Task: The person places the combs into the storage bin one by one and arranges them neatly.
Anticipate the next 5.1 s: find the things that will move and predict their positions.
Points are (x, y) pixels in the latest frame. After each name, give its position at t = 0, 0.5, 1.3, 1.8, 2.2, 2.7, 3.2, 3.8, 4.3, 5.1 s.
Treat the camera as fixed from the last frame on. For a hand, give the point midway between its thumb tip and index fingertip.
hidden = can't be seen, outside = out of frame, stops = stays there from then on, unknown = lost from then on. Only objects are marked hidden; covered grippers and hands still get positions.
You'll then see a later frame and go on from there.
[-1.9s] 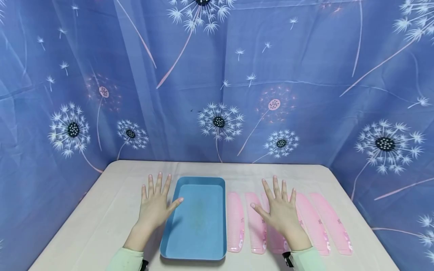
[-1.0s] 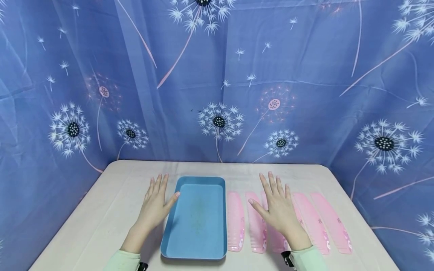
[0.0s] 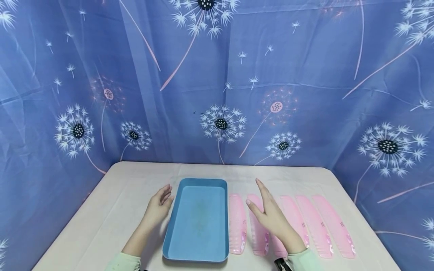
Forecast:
pink plastic comb: (237, 223) (237, 223) (237, 223) (237, 223) (237, 223) (236, 222) (236, 222) (238, 220) (241, 212) (232, 203)
left hand: (173, 191) (173, 196) (175, 202) stops
right hand: (255, 189) (249, 194) (243, 206) (242, 216) (241, 218) (241, 218) (241, 217) (246, 212) (252, 205) (240, 196)

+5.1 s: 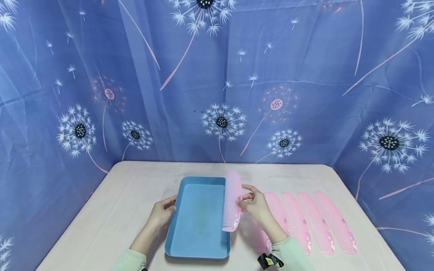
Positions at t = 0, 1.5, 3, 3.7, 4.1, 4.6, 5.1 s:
pink plastic comb: (233, 201) (188, 209) (186, 207) (185, 210) stops
right hand: (241, 194) (198, 201) (194, 201) (195, 204) (196, 205) (197, 192) (215, 181)

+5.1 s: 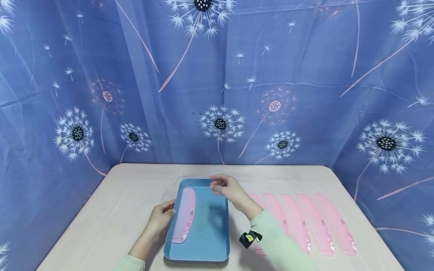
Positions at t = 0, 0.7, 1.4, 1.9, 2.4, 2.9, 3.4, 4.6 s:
pink plastic comb: (259, 222) (259, 222) (259, 222) (259, 222) (259, 222) (258, 223) (257, 222) (250, 217)
right hand: (214, 183) (252, 187) (265, 202) (263, 209) (264, 211) (262, 214) (261, 214) (259, 204)

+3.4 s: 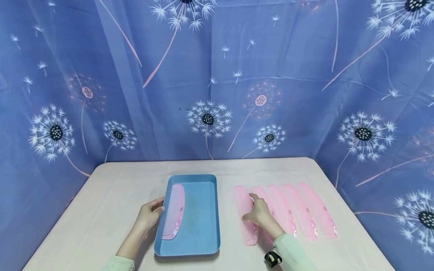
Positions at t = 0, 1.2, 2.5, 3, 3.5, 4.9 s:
pink plastic comb: (246, 215) (239, 210) (204, 206) (191, 210) stops
right hand: (250, 207) (247, 197) (212, 193) (201, 196) stops

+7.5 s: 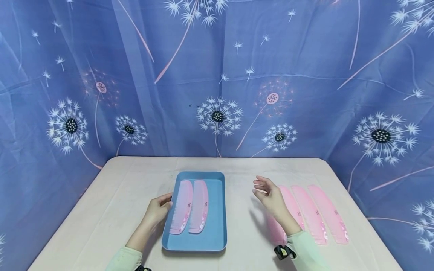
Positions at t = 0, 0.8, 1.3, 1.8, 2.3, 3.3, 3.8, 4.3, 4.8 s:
pink plastic comb: (274, 216) (274, 216) (274, 216) (274, 216) (273, 215) (270, 213) (263, 210) (252, 200) (237, 197)
right hand: (257, 184) (274, 196) (279, 201) (278, 203) (276, 204) (275, 204) (271, 199) (259, 190) (245, 187)

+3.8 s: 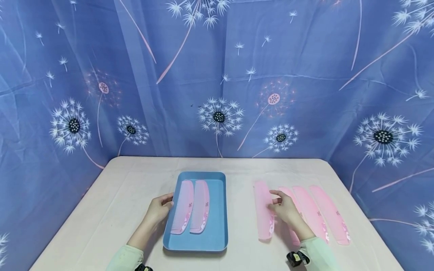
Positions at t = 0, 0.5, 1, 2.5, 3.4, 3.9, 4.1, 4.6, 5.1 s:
pink plastic comb: (264, 210) (253, 200) (238, 198) (219, 207) (215, 209) stops
right hand: (272, 200) (261, 190) (246, 187) (232, 192) (256, 187) (273, 189) (279, 190) (292, 195) (297, 201)

